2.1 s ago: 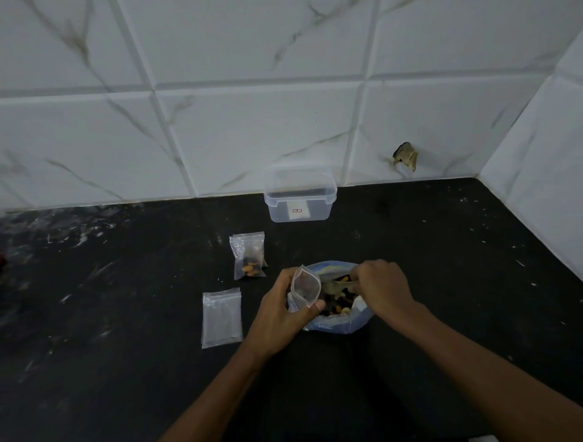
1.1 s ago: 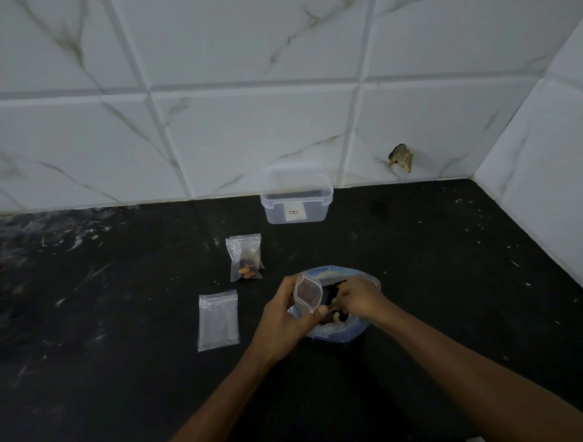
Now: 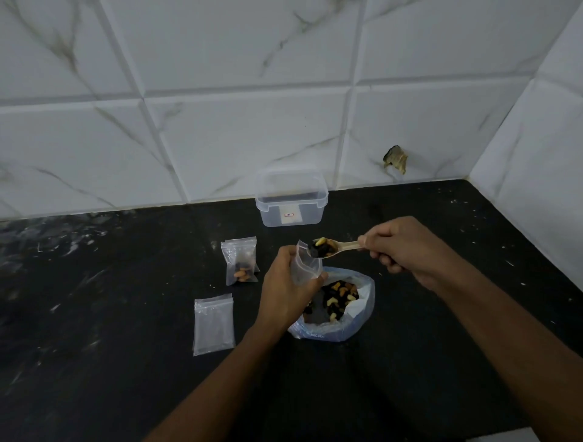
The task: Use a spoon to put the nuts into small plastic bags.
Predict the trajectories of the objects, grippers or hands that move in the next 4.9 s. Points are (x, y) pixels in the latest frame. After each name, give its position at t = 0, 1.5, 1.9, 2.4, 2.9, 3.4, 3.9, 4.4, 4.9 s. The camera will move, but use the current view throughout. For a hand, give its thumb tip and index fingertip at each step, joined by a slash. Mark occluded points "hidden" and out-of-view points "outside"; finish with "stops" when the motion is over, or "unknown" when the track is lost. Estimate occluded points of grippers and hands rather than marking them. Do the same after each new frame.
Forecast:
wooden spoon: (344, 246) (352, 287) (343, 291) (332, 297) (355, 284) (327, 259) (354, 256) (339, 302) (329, 309)
small clear zip bag: (306, 265) (297, 286) (295, 285) (295, 286) (293, 281) (305, 266) (290, 274) (290, 287) (293, 287)
left hand: (326, 273)/(306, 249) (317, 293)/(301, 267) (314, 293)/(301, 267) (315, 295)/(301, 268) (315, 290)/(298, 262) (329, 273)/(311, 251) (313, 278)/(295, 258) (312, 293)/(296, 270) (314, 294)/(299, 271)
right hand: (360, 239)/(355, 247) (357, 296)/(357, 287) (351, 290)/(346, 295) (338, 293)/(330, 302) (371, 285)/(360, 283) (340, 263)/(337, 268) (370, 255)/(363, 251) (345, 297)/(340, 303) (337, 302)/(329, 307)

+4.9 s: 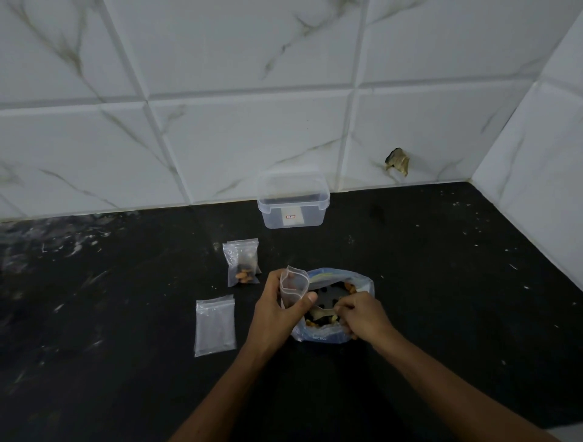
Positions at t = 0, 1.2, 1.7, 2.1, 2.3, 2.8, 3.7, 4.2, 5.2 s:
wooden spoon: (330, 312) (330, 253) (327, 247) (345, 301) (341, 308) stops
small clear zip bag: (293, 289) (301, 267) (298, 265) (283, 267) (285, 270) (306, 267) (312, 273) (309, 270) (307, 267)
left hand: (314, 296)/(300, 273) (324, 273)/(304, 254) (320, 268)/(302, 251) (305, 271)/(283, 251) (308, 273)/(288, 254) (327, 274)/(307, 252) (307, 261)/(311, 260) (299, 256)/(305, 256) (286, 253)/(290, 254)
right hand: (338, 304)/(330, 309) (350, 248)/(339, 250) (344, 255)/(338, 252) (357, 297)/(350, 300) (349, 307)/(347, 305) (304, 281)/(308, 262) (317, 260)/(312, 260) (322, 258)/(319, 255) (326, 255)/(323, 254)

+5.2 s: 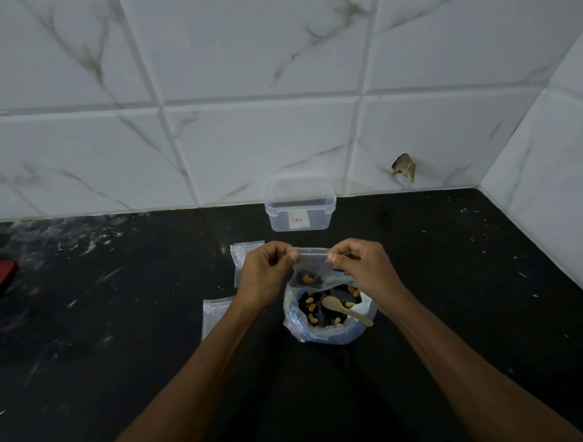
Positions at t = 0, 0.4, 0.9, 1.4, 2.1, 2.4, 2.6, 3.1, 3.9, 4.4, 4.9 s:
small clear zip bag: (312, 268) (298, 267) (258, 265) (249, 267) stops
small clear zip bag: (214, 316) (214, 316) (214, 316) (214, 316) (214, 316) (214, 316) (209, 322) (197, 330) (249, 293) (298, 291) (315, 287)
left hand: (292, 254)/(296, 255) (279, 255)/(282, 256) (244, 275)/(250, 272) (236, 272)/(242, 276) (222, 274)/(222, 271) (203, 317)/(203, 312) (204, 332)/(204, 319) (193, 325)/(192, 324) (249, 286)/(253, 296) (287, 286)/(290, 299) (323, 309)/(300, 260)
right hand: (331, 257)/(328, 256) (316, 254)/(313, 255) (268, 263)/(273, 254) (256, 279)/(254, 278) (249, 283)/(260, 274) (242, 325)/(246, 326) (232, 337)/(236, 337) (229, 342)/(224, 342) (271, 304)/(271, 305) (309, 279)/(306, 288) (317, 269)/(321, 283)

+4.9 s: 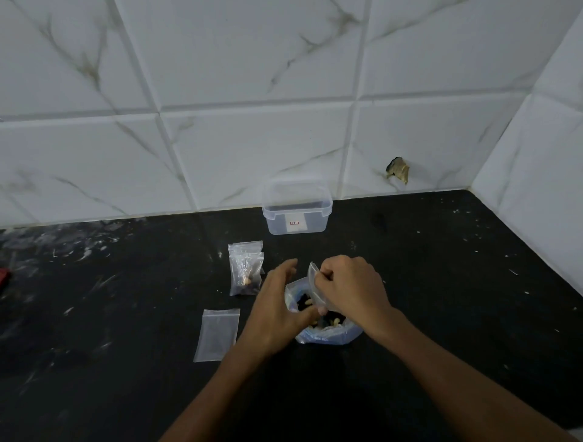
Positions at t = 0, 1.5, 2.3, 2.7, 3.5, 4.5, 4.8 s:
wooden spoon: hidden (350, 291) (336, 311) (338, 317) (338, 317) (343, 259) (334, 272)
small clear zip bag: (317, 286) (295, 299) (300, 299) (301, 298) (300, 294) (313, 273) (313, 271)
left hand: (324, 309)/(300, 261) (314, 318)/(304, 282) (321, 318)/(310, 281) (321, 317)/(311, 278) (318, 311)/(308, 275) (336, 287)/(314, 257) (336, 282)/(316, 257)
right hand: (317, 270)/(321, 284) (358, 282)/(350, 280) (351, 309)/(340, 308) (351, 316)/(339, 313) (344, 312)/(335, 317) (370, 258)/(359, 258) (346, 292)/(340, 283)

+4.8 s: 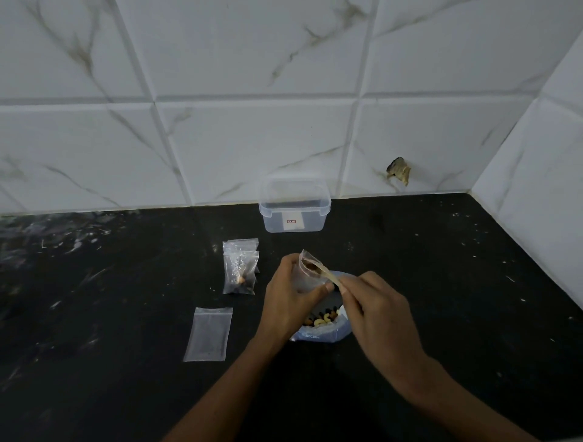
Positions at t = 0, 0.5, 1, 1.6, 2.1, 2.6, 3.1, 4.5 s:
wooden spoon: (330, 275) (353, 265) (330, 302) (327, 314) (350, 273) (332, 267) (334, 263) (330, 315)
small clear zip bag: (309, 273) (287, 280) (281, 286) (281, 292) (293, 275) (303, 274) (299, 273) (288, 296)
left hand: (332, 286)/(312, 259) (312, 289)/(293, 263) (303, 299)/(288, 269) (305, 306)/(290, 276) (314, 287)/(298, 260) (326, 282)/(308, 256) (323, 283)/(305, 258) (308, 305)/(293, 278)
right hand: (342, 297)/(336, 287) (375, 276)/(369, 266) (339, 305)/(333, 312) (340, 315)/(331, 316) (375, 280)/(366, 277) (350, 273)/(344, 267) (354, 275)/(349, 267) (345, 311)/(337, 314)

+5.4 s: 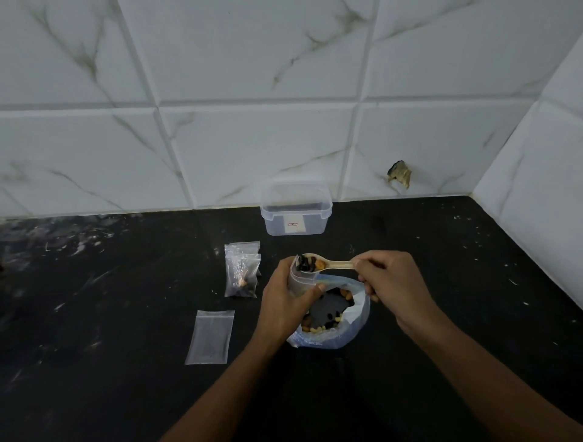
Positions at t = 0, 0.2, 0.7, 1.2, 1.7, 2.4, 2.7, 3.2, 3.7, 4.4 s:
wooden spoon: (332, 264) (329, 270) (328, 266) (346, 312) (324, 318) (345, 260) (332, 264) (329, 267) (345, 309) hidden
small clear zip bag: (302, 277) (303, 277) (300, 275) (281, 291) (282, 288) (296, 275) (301, 274) (299, 275) (285, 278) (307, 280)
left hand: (324, 286)/(308, 259) (326, 283)/(310, 260) (322, 283)/(307, 259) (302, 296)/(286, 273) (303, 294)/(288, 271) (318, 283)/(300, 259) (321, 283)/(305, 257) (321, 285)/(302, 259) (308, 285)/(285, 259) (326, 290)/(310, 263)
right hand: (357, 261)/(347, 265) (345, 270)/(339, 273) (347, 276)/(342, 278) (355, 314)/(349, 319) (334, 314)/(325, 322) (371, 263)/(362, 262) (352, 265)/(344, 264) (347, 277)/(342, 275) (355, 310)/(349, 300) (306, 294)/(313, 269)

